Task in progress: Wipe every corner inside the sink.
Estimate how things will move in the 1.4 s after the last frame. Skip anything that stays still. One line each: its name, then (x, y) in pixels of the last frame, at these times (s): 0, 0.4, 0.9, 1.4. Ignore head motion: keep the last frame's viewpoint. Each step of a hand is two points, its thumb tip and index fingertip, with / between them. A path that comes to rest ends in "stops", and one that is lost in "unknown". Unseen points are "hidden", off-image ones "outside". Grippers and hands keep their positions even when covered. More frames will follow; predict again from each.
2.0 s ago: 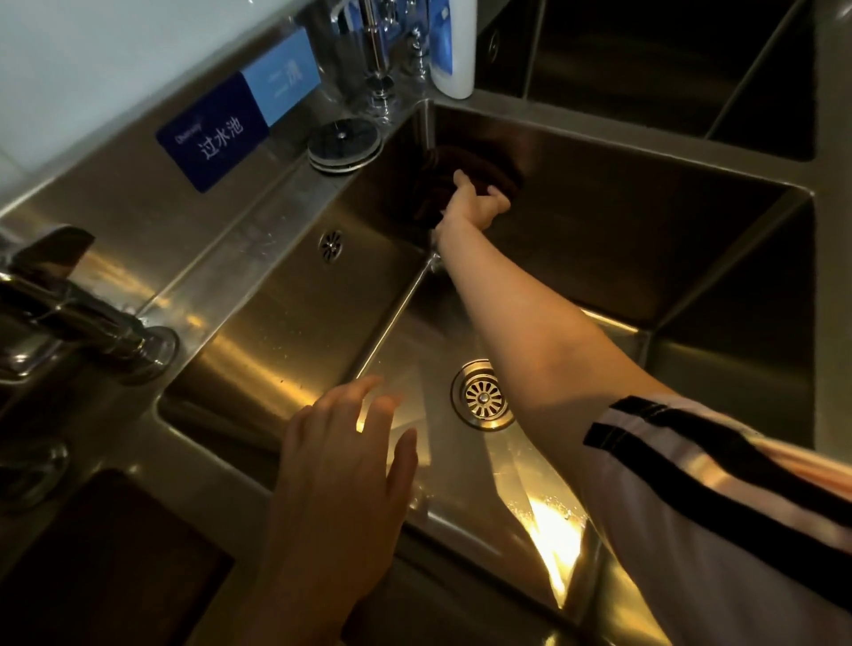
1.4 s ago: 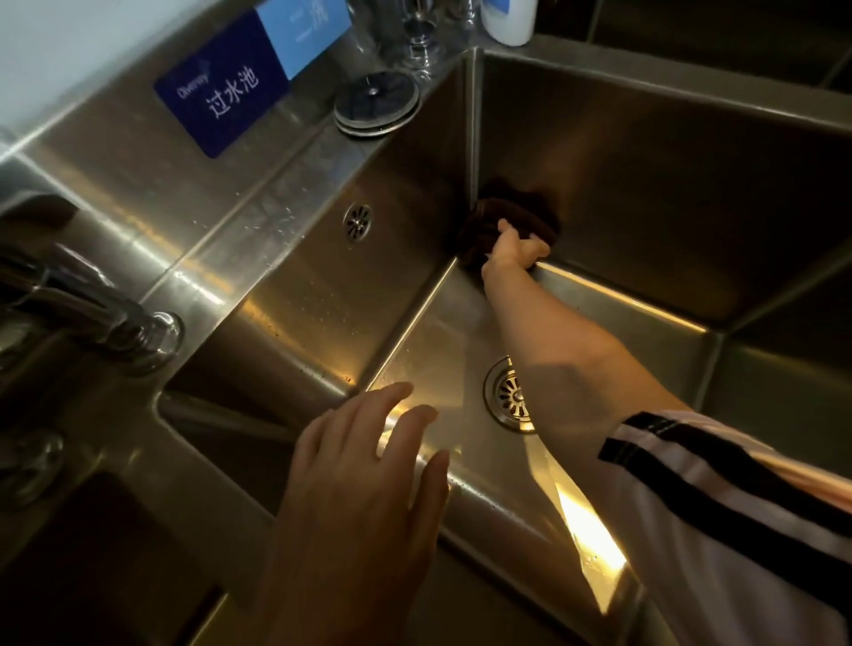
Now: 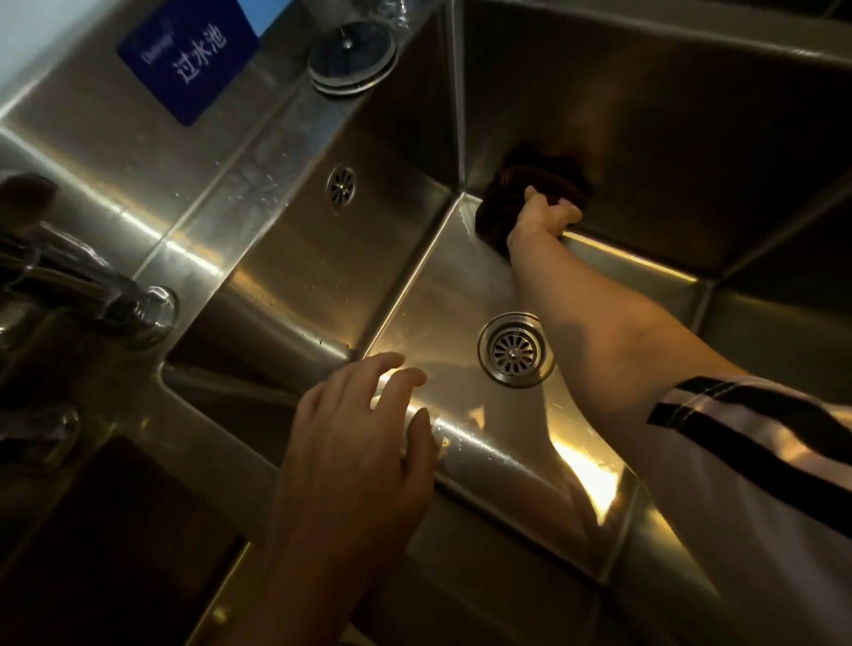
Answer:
dark brown cloth: (526, 190) (581, 101) (591, 116) (565, 200)
left hand: (427, 414)/(424, 380) (418, 429)/(424, 387) stops
right hand: (522, 192)/(552, 202) (584, 114)/(622, 116) (581, 126)/(621, 130) (559, 201)/(589, 206)

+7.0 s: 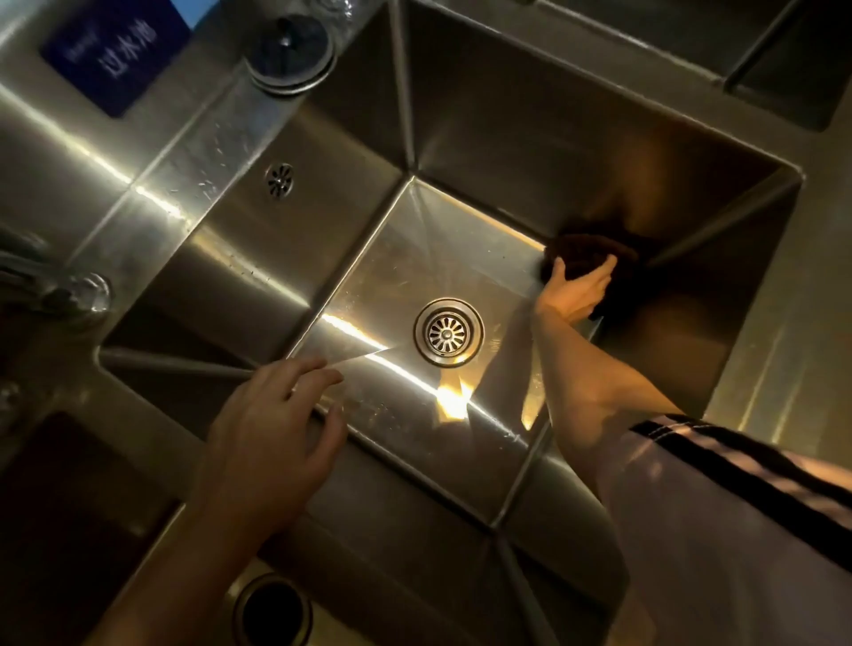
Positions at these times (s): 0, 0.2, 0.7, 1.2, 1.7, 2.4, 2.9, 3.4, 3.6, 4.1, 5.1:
dark brown cloth: (583, 257) (561, 256) (445, 211) (379, 262) (329, 349) (356, 393) (464, 440) (487, 356) (498, 287) (531, 266) (412, 234)
left hand: (339, 407)/(340, 377) (338, 406)/(337, 377) (333, 404)/(335, 376) (324, 404)/(329, 388) (315, 405)/(321, 374) (315, 405)/(321, 384) stops
right hand: (564, 261)/(614, 260) (543, 261)/(576, 246) (420, 234)/(439, 199) (378, 303)/(359, 263) (332, 390)/(302, 365) (381, 424)/(338, 412) (507, 449)/(464, 460) (518, 390)/(488, 366) (501, 323)/(489, 284) (506, 282)/(532, 252) (397, 261)/(399, 223)

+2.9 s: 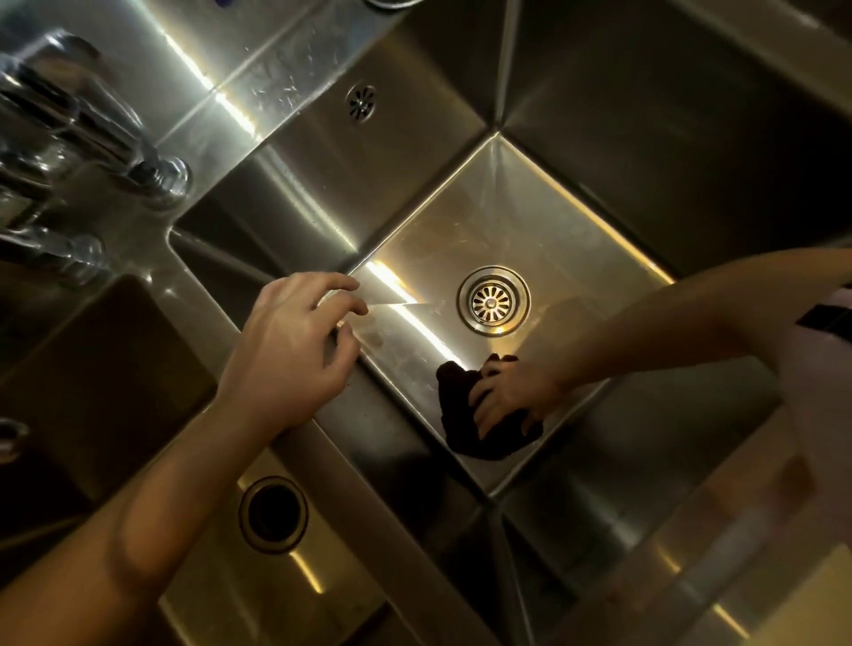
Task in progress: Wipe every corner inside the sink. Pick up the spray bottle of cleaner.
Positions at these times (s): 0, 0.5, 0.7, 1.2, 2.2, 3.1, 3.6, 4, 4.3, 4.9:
dark brown cloth: (482, 409) (526, 333) (556, 266) (598, 251) (480, 192) (400, 259) (485, 288) (566, 423) outside hidden
left hand: (349, 328)/(361, 311) (352, 328)/(363, 314) (352, 330)/(364, 315) (354, 331)/(365, 318) (353, 327)/(361, 316) (356, 333)/(368, 298) (371, 345)/(361, 315) (385, 439)/(379, 388) outside/(371, 554) unknown
right hand: (522, 429)/(477, 428) (549, 375)/(525, 344) (550, 304)/(548, 262) (566, 263)/(603, 237) (459, 217)/(471, 179) (394, 265)/(395, 228) (479, 298)/(491, 238) (551, 424)/(597, 332) outside unknown

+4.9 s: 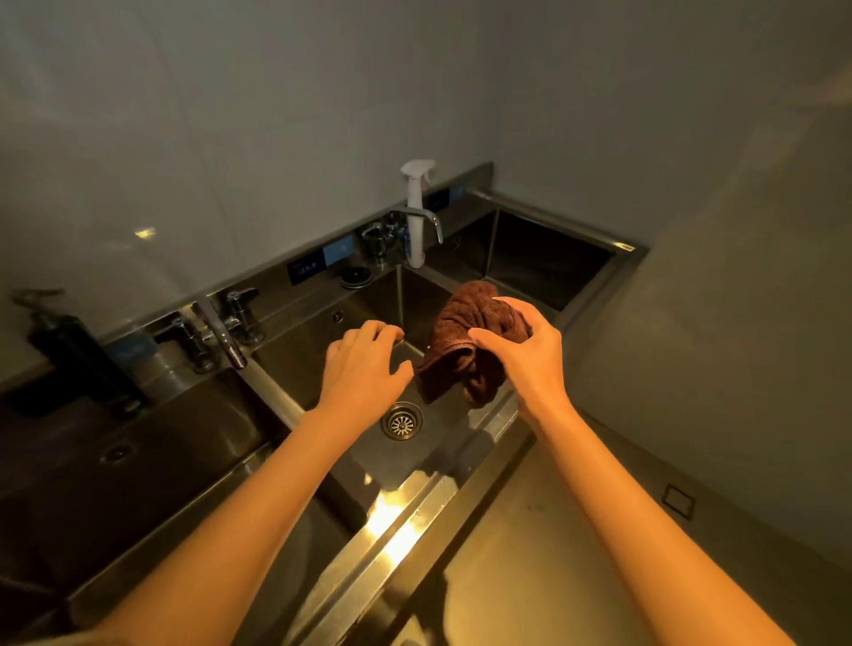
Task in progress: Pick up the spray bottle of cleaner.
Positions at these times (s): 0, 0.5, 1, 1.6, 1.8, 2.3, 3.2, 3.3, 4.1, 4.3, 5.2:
dark brown cloth: (473, 341) (700, 325) (788, 315) (725, 228) (701, 215) (665, 185) (531, 199) (523, 204) (501, 217) (503, 218) (533, 214)
white spray bottle: (415, 216) (415, 216) (415, 216) (415, 216) (415, 216) (415, 216) (415, 216) (415, 216) (415, 216) (407, 212) (474, 186)
left hand: (410, 357)/(402, 330) (604, 326)/(582, 294) (695, 300)/(665, 271) (666, 227)/(649, 210) (649, 220)/(632, 205) (624, 199)/(603, 189) (501, 214)/(479, 204) (492, 220)/(469, 210) (419, 212)/(407, 221) (413, 212)/(402, 221) (480, 190)/(460, 190)
right hand: (468, 331)/(492, 300) (699, 311)/(720, 279) (792, 299)/(812, 273) (729, 216)/(743, 197) (703, 206)/(711, 189) (664, 178)/(665, 163) (528, 196)/(523, 180) (520, 201)/(513, 187) (497, 216)/(490, 204) (500, 218)/(494, 205) (530, 211)/(523, 199)

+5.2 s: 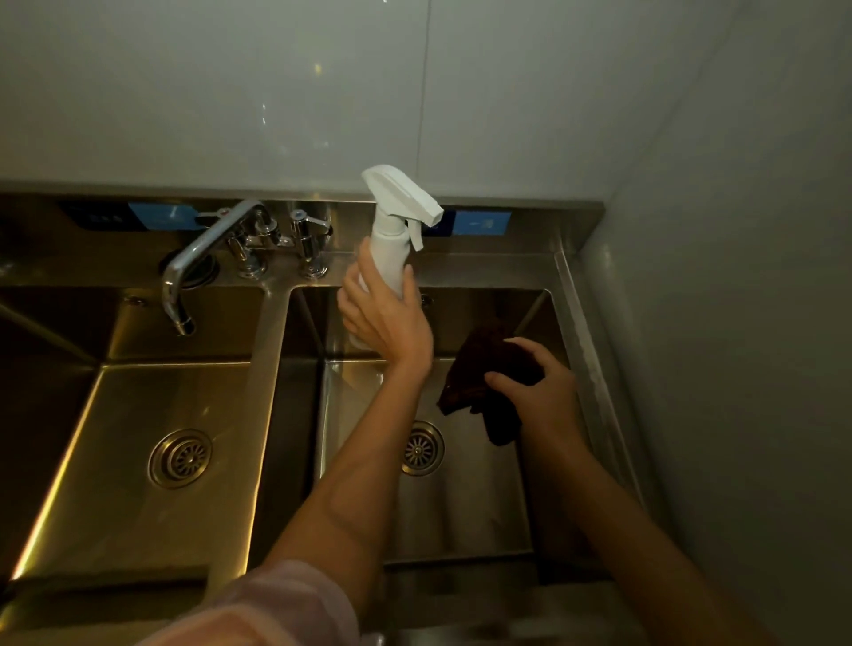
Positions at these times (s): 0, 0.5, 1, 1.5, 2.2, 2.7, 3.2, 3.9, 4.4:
dark brown cloth: (487, 384) (555, 423) (505, 449) (351, 531) outside outside outside hidden hidden
white spray bottle: (389, 256) (443, 266) (347, 394) outside outside hidden hidden hidden hidden
left hand: (411, 268)/(363, 245) (459, 306)/(403, 236) (380, 432)/(303, 371) outside unknown
right hand: (486, 374)/(502, 340) (559, 419)/(585, 377) (506, 444)/(519, 395) (355, 538)/(339, 482) outside outside outside unknown

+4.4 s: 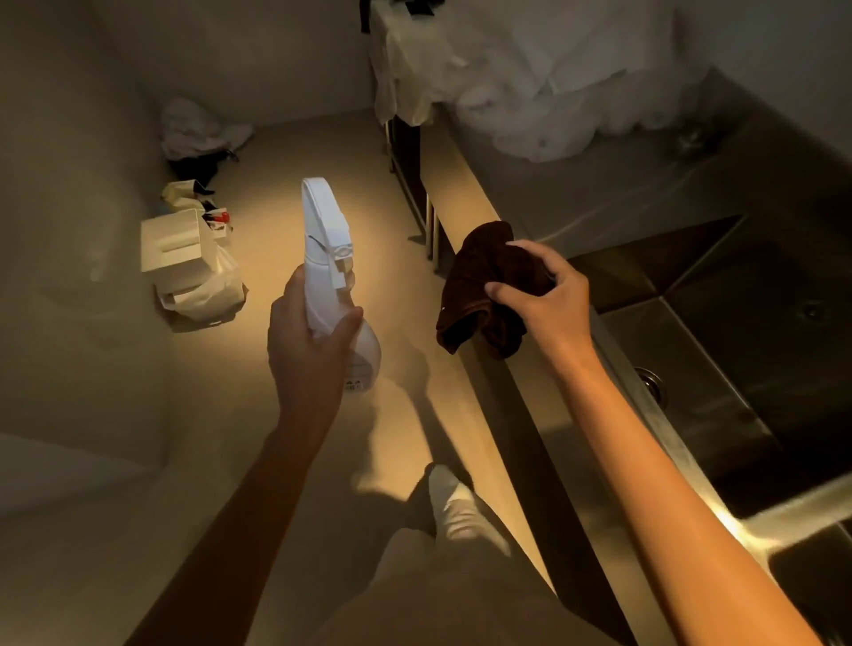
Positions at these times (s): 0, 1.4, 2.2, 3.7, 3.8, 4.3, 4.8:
dark brown cloth: (489, 289) (492, 80) (631, 99) (698, 142) (698, 144) (694, 152) (682, 143)
white spray bottle: (333, 284) (433, 39) (602, 30) (776, 106) (772, 109) (763, 116) (756, 121)
left hand: (359, 309)/(307, 267) (436, 47)/(425, 13) (598, 34)/(598, 6) (780, 104)/(776, 84) (778, 108)/(773, 87) (774, 115)/(761, 95) (728, 121)/(734, 80)
right hand: (489, 284)/(509, 241) (497, 78)/(517, 54) (632, 96)/(669, 76) (695, 149)/(735, 132) (696, 151)/(736, 135) (690, 156)/(731, 147) (681, 145)/(721, 137)

